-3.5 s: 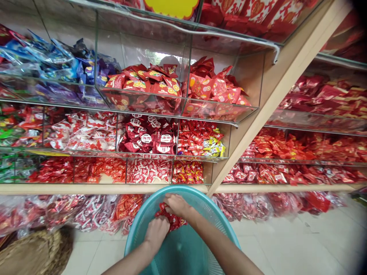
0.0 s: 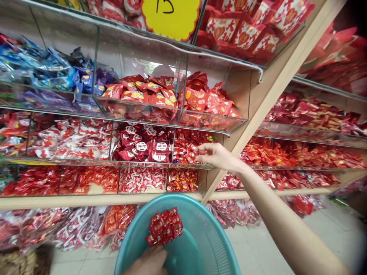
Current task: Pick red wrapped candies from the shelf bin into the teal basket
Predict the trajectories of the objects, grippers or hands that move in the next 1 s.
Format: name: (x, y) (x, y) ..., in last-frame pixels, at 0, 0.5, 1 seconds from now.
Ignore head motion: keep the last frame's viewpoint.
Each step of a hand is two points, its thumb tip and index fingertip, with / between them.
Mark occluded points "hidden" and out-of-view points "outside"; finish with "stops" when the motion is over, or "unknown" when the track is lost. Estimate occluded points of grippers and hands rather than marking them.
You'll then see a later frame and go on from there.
small red wrapped candy: (200, 152) (166, 207) (166, 208)
left hand: (165, 274)/(165, 260) (172, 270)/(170, 257) (176, 263)/(175, 251)
right hand: (195, 158)/(195, 155) (170, 208)/(166, 206) (170, 206)/(165, 205)

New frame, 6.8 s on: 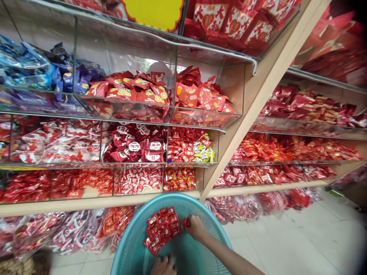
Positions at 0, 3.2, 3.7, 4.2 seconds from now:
small red wrapped candy: (186, 223) (185, 232) stops
right hand: (190, 228)/(188, 224) (187, 144)/(193, 140) (196, 142)/(198, 144) (200, 180)/(195, 168)

